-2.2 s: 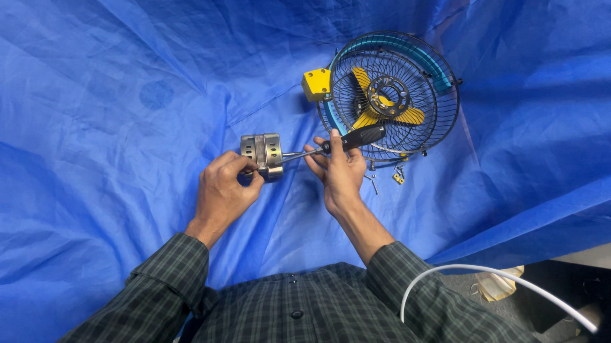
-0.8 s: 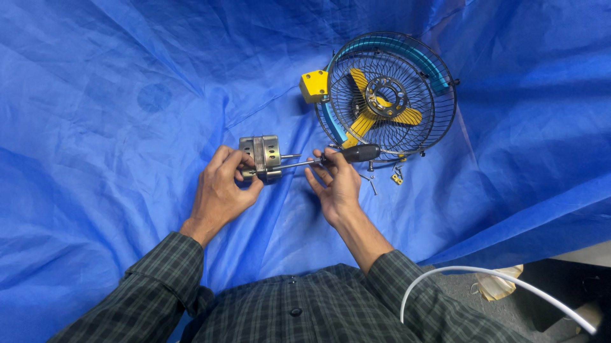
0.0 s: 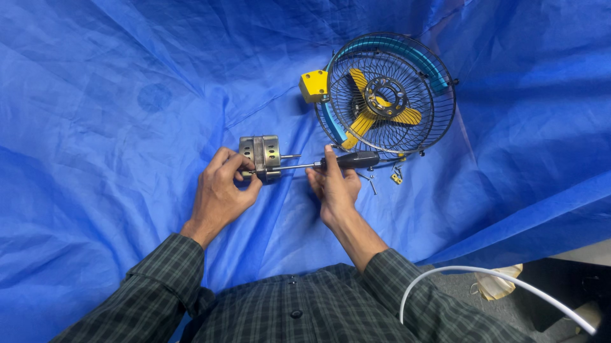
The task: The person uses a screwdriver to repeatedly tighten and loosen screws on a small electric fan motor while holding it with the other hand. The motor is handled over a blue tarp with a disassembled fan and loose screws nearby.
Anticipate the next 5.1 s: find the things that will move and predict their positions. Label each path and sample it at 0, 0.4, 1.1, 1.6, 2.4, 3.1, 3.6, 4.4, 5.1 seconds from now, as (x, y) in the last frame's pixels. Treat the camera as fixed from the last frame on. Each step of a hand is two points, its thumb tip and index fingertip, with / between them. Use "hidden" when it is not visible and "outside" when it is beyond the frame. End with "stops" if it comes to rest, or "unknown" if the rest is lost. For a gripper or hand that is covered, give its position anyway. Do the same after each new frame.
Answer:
black-handled screwdriver: (327, 164) (326, 161) (328, 166) (328, 167) (281, 166) (276, 162) (276, 162) (275, 161) (329, 151)
right hand: (328, 149)/(327, 162) (327, 148)/(326, 156) (326, 148)/(328, 157) (329, 151)/(327, 160) (266, 173)/(272, 167) (262, 172)/(275, 172) (262, 172)/(273, 171) (259, 173)/(272, 171) (338, 137)/(327, 150)

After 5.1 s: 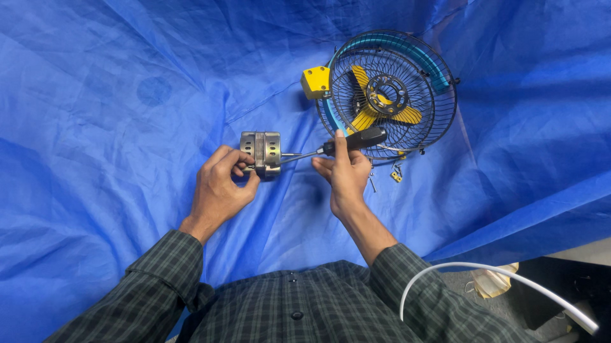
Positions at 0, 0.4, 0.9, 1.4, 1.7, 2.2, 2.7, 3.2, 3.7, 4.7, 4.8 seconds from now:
black-handled screwdriver: (331, 148) (330, 159) (328, 160) (326, 159) (326, 158) (328, 162) (328, 158) (329, 155) (329, 157) (282, 156) (280, 155)
right hand: (341, 134)/(330, 147) (343, 147)/(332, 160) (339, 148)/(329, 162) (331, 150)/(333, 155) (336, 155)/(339, 150) (335, 152)/(334, 153) (328, 146)/(328, 150) (328, 145)/(328, 147) (327, 143)/(327, 143) (265, 166)/(278, 164) (262, 165)/(277, 166)

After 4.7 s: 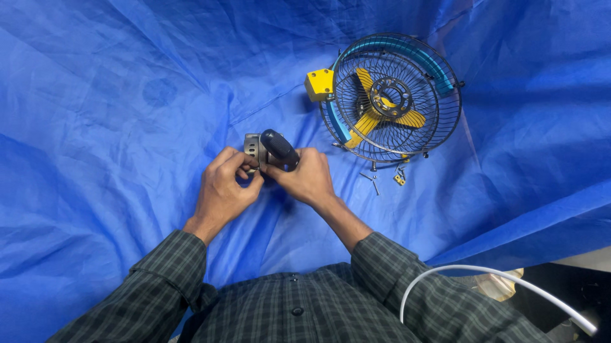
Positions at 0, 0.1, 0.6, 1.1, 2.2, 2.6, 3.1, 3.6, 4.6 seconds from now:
black-handled screwdriver: (285, 158) (283, 157) (278, 154) (276, 150) (270, 152) (268, 149) (268, 152) stops
right hand: (268, 168)/(281, 167) (266, 167)/(280, 169) (267, 167)/(279, 164) (266, 165)/(280, 158) (259, 165)/(275, 156) (258, 165)/(270, 158) (256, 165)/(269, 157) (255, 162)/(269, 156) (260, 166)/(274, 156)

